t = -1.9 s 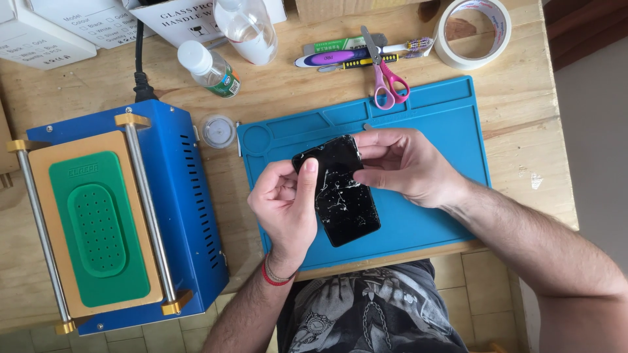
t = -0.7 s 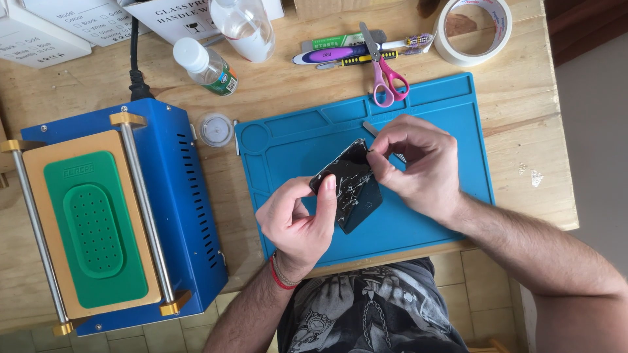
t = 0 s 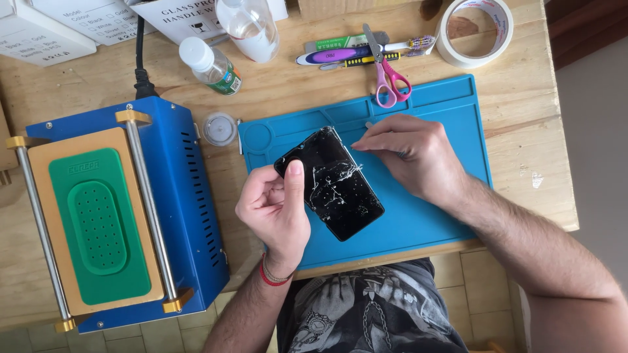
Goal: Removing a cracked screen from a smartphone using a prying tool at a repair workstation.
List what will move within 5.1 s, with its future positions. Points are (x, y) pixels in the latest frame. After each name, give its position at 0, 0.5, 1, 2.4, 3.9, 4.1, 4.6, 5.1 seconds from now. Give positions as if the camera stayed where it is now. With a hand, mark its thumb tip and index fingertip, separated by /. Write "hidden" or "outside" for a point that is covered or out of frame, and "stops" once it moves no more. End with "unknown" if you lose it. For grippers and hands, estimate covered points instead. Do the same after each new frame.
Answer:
black smartphone screen panel: (330, 183) (336, 188) (345, 187) (339, 199) (339, 212) (340, 214) (343, 194) (339, 194)
left hand: (291, 169)/(292, 173) (302, 172)/(301, 178) (326, 179)/(318, 183) (301, 171)/(302, 169) (310, 168)/(314, 159) (311, 169)/(315, 160) (307, 168)/(307, 165) (316, 167)/(314, 172)
right hand: (368, 140)/(361, 146) (371, 143)/(357, 147) (365, 164)/(368, 159) (358, 168)/(359, 166) (359, 167)/(356, 164) (361, 172)/(360, 167) (363, 161)/(358, 163) (354, 191)/(361, 191)

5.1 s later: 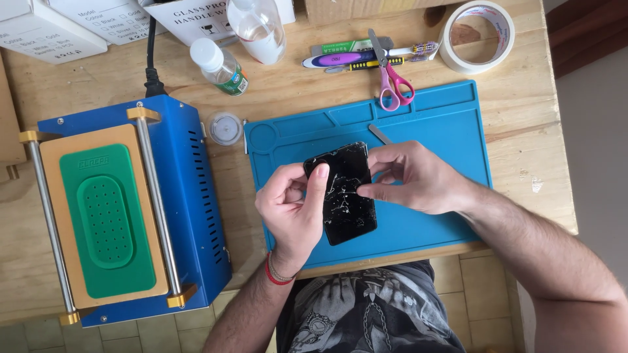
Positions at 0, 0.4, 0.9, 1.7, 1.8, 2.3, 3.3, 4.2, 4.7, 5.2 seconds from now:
black smartphone screen panel: (341, 194) (352, 200) (350, 197) (362, 204) (368, 202) (386, 185) (355, 158) (360, 154) (367, 155) (368, 156)
left hand: (319, 167)/(317, 172) (334, 166)/(331, 168) (357, 177)/(349, 161) (302, 153)/(305, 145) (299, 153)/(292, 117) (350, 176)/(352, 171) (373, 193)/(365, 190) (373, 186)/(364, 185) (374, 187)/(366, 184) (371, 196)/(366, 190)
right hand: (356, 192)/(363, 192) (354, 184)/(354, 186) (351, 168)/(356, 179) (367, 175)/(373, 188) (369, 172)/(374, 184) (381, 151)/(379, 129) (358, 152)/(356, 148) (348, 189)/(359, 119) (349, 179)/(362, 123) (349, 169)/(362, 128)

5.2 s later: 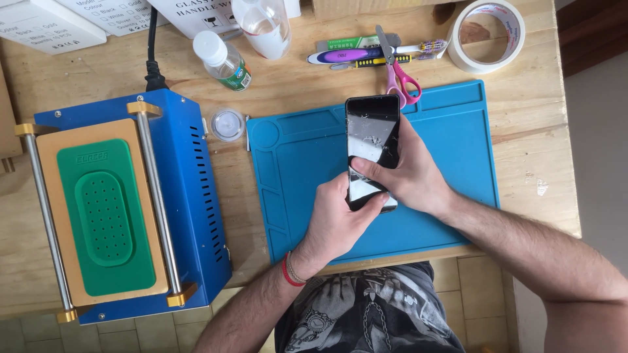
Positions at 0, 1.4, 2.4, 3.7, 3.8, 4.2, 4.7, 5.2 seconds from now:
black smartphone screen panel: (373, 154) (364, 156) (367, 160) (359, 158) (360, 158) (359, 156) (360, 155) (346, 163)
right hand: (353, 167)/(367, 126) (350, 179)/(359, 131) (358, 156)/(365, 127) (357, 194)/(369, 113) (359, 163)/(367, 114) (362, 165)/(370, 116) (370, 150)/(362, 129) (379, 137)/(368, 151)

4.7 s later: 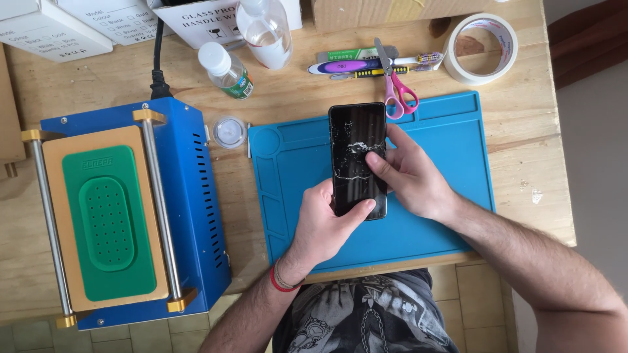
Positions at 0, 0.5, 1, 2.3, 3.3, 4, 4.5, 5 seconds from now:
black smartphone screen panel: (358, 162) (345, 170) (356, 180) (322, 174) (328, 175) (345, 179) stops
left hand: (367, 200)/(360, 200) (363, 197)/(356, 191) (367, 203)/(359, 202) (347, 197)/(338, 191) (345, 201)/(340, 192) (357, 203)/(351, 198) stops
right hand: (368, 157)/(361, 137) (377, 145)/(366, 159) (360, 167)/(360, 163) (383, 178)/(382, 177) (375, 158)/(356, 156) (359, 180)/(371, 183) (363, 162)/(368, 185) (362, 154)/(364, 187)

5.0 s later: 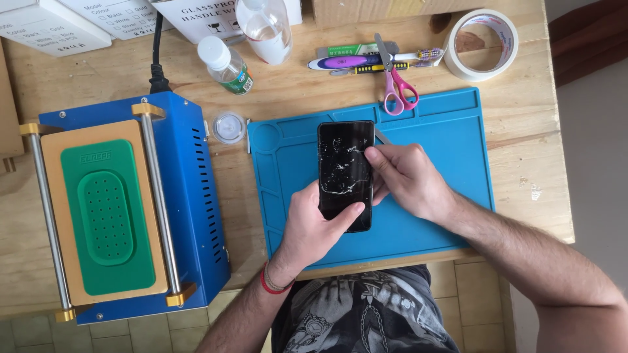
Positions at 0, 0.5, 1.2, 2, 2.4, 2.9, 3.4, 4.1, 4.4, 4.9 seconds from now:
black smartphone screen panel: (346, 176) (347, 178) (353, 182) (352, 181) (353, 182) (353, 183) (357, 185) stops
left hand: (358, 200)/(350, 197) (357, 202)/(349, 199) (360, 205)/(352, 203) (365, 205)/(358, 201) (365, 205)/(360, 197) (364, 208)/(359, 198) (368, 208)/(360, 204) (368, 212)/(361, 208) stops
right hand: (362, 151)/(364, 183) (364, 156)/(368, 184) (352, 187)/(363, 153) (370, 162)/(367, 129) (375, 151)/(365, 128) (375, 151)/(364, 131) (378, 149)/(368, 134) (374, 162)/(376, 134) (374, 170)/(372, 134) (375, 164)/(372, 137)

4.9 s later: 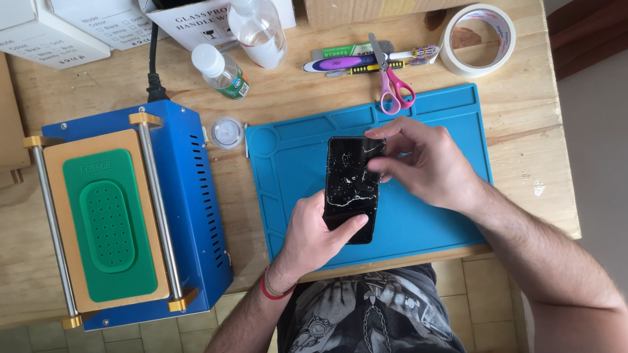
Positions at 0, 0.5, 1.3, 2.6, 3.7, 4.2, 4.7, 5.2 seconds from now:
right hand: (373, 164)/(368, 136) (386, 145)/(373, 139) (373, 154)/(378, 137) (354, 201)/(356, 133) (370, 167)/(359, 128) (370, 160)/(359, 134) (370, 170)/(370, 138) (357, 185)/(371, 140)

